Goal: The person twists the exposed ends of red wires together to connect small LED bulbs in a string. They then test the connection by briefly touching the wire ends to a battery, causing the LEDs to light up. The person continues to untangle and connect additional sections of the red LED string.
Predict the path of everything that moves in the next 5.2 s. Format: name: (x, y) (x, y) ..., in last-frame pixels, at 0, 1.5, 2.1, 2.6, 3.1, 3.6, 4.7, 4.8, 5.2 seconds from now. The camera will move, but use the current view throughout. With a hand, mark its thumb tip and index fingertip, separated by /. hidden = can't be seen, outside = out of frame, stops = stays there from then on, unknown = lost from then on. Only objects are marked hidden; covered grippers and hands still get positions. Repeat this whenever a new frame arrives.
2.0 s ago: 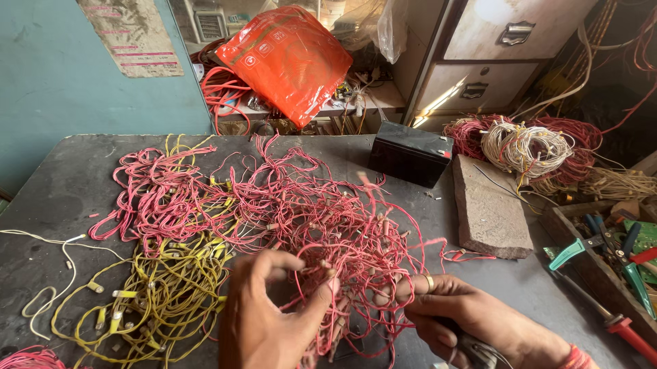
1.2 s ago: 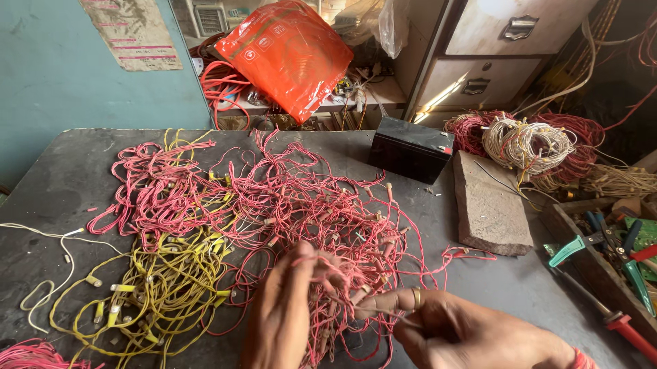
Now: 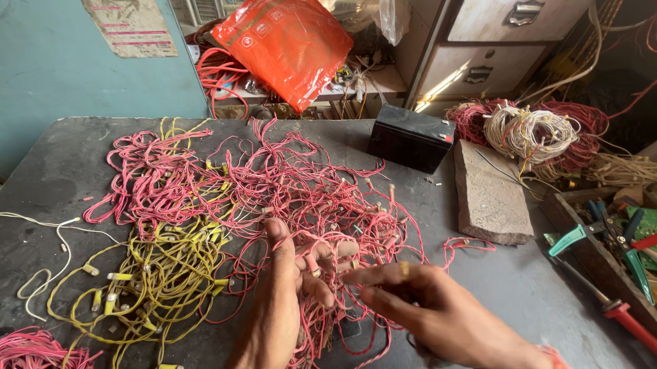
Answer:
tangled red LED light string: (337, 234) (355, 226) (348, 223) (349, 225) (353, 245) (357, 243) (332, 226) (333, 232) (339, 230)
small black adapter with thin lead: (426, 351) hidden (387, 271) (336, 259) (228, 325) (95, 351) hidden hidden hidden
left hand: (273, 236)/(336, 263) (444, 345)/(414, 342) (393, 280)/(372, 260) (361, 258)/(347, 237) (149, 259)/(162, 239) outside (295, 236)/(305, 260) (291, 234)/(301, 258) (349, 284)/(315, 258)
right hand: (376, 299)/(356, 288) (407, 238)/(394, 241) (419, 255)/(403, 238) (441, 246)/(405, 246) (467, 276)/(458, 262) (381, 305)/(354, 319) (343, 269)/(329, 252) (342, 249)/(339, 245) (368, 250)/(368, 256)

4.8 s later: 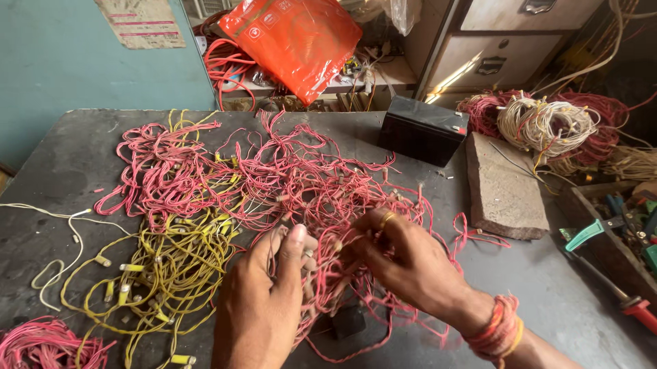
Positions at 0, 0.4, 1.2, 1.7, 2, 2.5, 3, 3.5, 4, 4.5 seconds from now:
tangled red LED light string: (344, 225) (349, 224) (363, 229) (361, 228) (362, 243) (368, 245) (353, 237) (352, 234) (352, 232) (360, 233)
left hand: (302, 227)/(312, 251) (360, 277)/(325, 251) (352, 274)/(344, 245) (359, 277)/(348, 261) (324, 249)/(316, 240) (303, 250)/(307, 254) (341, 281)/(332, 285) (334, 267)/(321, 284) (372, 270)/(363, 272) (344, 261)/(353, 264)
right hand: (353, 242)/(349, 239) (378, 243)/(378, 249) (382, 226)/(385, 240) (383, 227)/(385, 241) (388, 257)/(381, 249) (410, 221)/(412, 228) (380, 253)/(386, 243) (369, 249)/(362, 229) (373, 251)/(368, 226) (361, 304)/(359, 287)

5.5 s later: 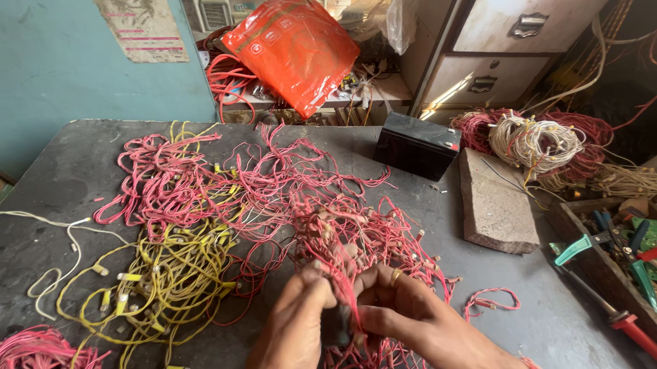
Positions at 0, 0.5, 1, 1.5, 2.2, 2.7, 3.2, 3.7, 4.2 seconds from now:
tangled red LED light string: (354, 244) (354, 246) (357, 249) (355, 243) (342, 250) (352, 260) (350, 259) (350, 268) (349, 252)
small black adapter with thin lead: hidden hidden hidden (347, 279) (372, 257) (417, 214) (460, 231) (450, 248) (399, 288)
left hand: (323, 274)/(340, 254) (331, 268)/(330, 250) (282, 254)/(316, 244) (321, 266)/(337, 262) (332, 266)/(330, 267) (353, 311)/(348, 317) (341, 290)/(299, 224) (300, 253)/(302, 252) (346, 274)/(316, 266)
right hand: (361, 319)/(352, 309) (353, 318)/(359, 297) (365, 290)/(365, 274) (355, 299)/(350, 273) (375, 270)/(370, 258) (439, 208)/(420, 206) (474, 207)/(440, 216) (456, 221)/(444, 215) (377, 305)/(362, 279)

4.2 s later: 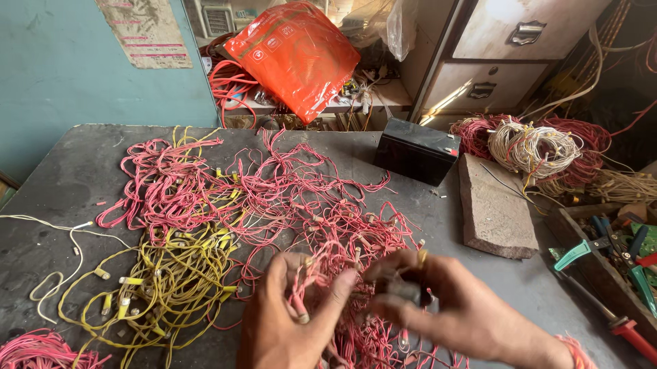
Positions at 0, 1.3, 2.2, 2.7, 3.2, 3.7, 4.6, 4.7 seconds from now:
tangled red LED light string: (349, 256) (351, 276) (358, 272) (358, 277) (356, 276) (363, 277) (362, 270) (363, 270)
small black adapter with thin lead: (398, 293) (427, 257) (440, 251) (442, 250) (430, 262) (441, 251) (440, 271) (441, 270)
left hand: (346, 279)/(316, 271) (307, 258)/(309, 280) (372, 303)/(327, 237) (316, 268)/(333, 246) (321, 257)/(317, 286) (349, 262)/(353, 273) (353, 265)/(321, 276) (349, 265)/(333, 281)
right hand: (376, 310)/(362, 284) (408, 248)/(399, 241) (421, 238)/(411, 231) (425, 234)/(415, 229) (401, 272)/(397, 255) (413, 256)/(408, 237) (412, 287)/(406, 267) (411, 285)/(399, 267)

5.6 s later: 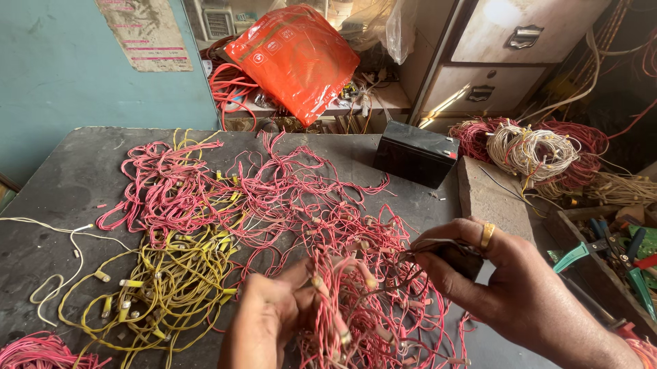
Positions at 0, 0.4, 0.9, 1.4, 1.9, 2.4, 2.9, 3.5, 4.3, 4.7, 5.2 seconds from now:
tangled red LED light string: (359, 282) (363, 278) (366, 280) (364, 278) (360, 278) (353, 275) (358, 280) (362, 281) (351, 275) (345, 276) (350, 268)
small black adapter with thin lead: (460, 261) (472, 250) (495, 240) (490, 250) (476, 243) (464, 247) (493, 233) (496, 262) (438, 286) (432, 292) (432, 288)
left hand: (288, 284)/(327, 260) (343, 333)/(351, 269) (332, 345)/(331, 256) (313, 286)/(349, 265) (247, 258)/(328, 273) (284, 266)/(286, 258) (294, 276)/(314, 257) (253, 261)/(301, 270) (268, 251)/(340, 277) (265, 269)/(300, 258) (322, 291)/(285, 265)
right hand: (428, 274)/(419, 256) (441, 260)/(430, 241) (494, 194)/(480, 208) (485, 207)/(467, 213) (477, 210)/(463, 209) (448, 226)/(436, 229) (487, 194)/(470, 201) (511, 207)/(483, 209) (392, 289)/(376, 276) (408, 260)/(412, 280) (415, 255)/(421, 277)

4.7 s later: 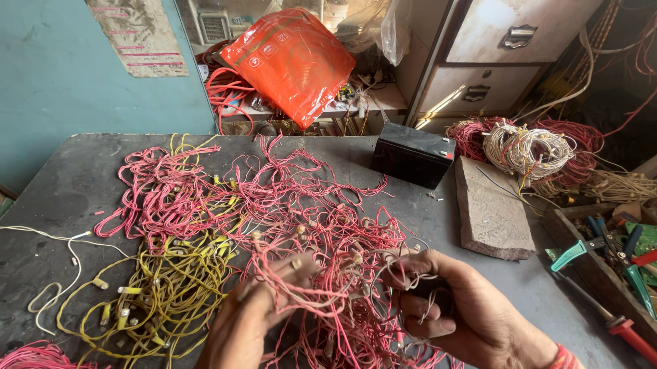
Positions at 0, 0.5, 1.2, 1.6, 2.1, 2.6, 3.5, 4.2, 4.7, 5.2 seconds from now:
tangled red LED light string: (344, 279) (348, 271) (350, 279) (356, 282) (355, 283) (359, 282) (349, 277) stops
small black adapter with thin lead: (431, 293) (431, 289) (447, 281) (463, 270) (491, 253) (492, 250) (507, 239) (482, 269) (503, 278) (476, 291)
left hand: (264, 273)/(299, 261) (321, 294)/(283, 269) (324, 308)/(301, 284) (315, 270)/(301, 292) (341, 318)/(318, 285) (325, 291)/(305, 303) (360, 329)/(275, 221) (269, 262)/(250, 288) (343, 348)/(314, 252) (277, 272)/(293, 262)
right hand: (406, 261)/(411, 281) (414, 256)/(420, 278) (433, 248)/(433, 266) (447, 233)/(449, 252) (485, 220)/(480, 225) (488, 216)/(456, 216) (500, 201)/(502, 220) (458, 244)/(436, 245) (481, 253)/(459, 254) (447, 266)/(429, 266)

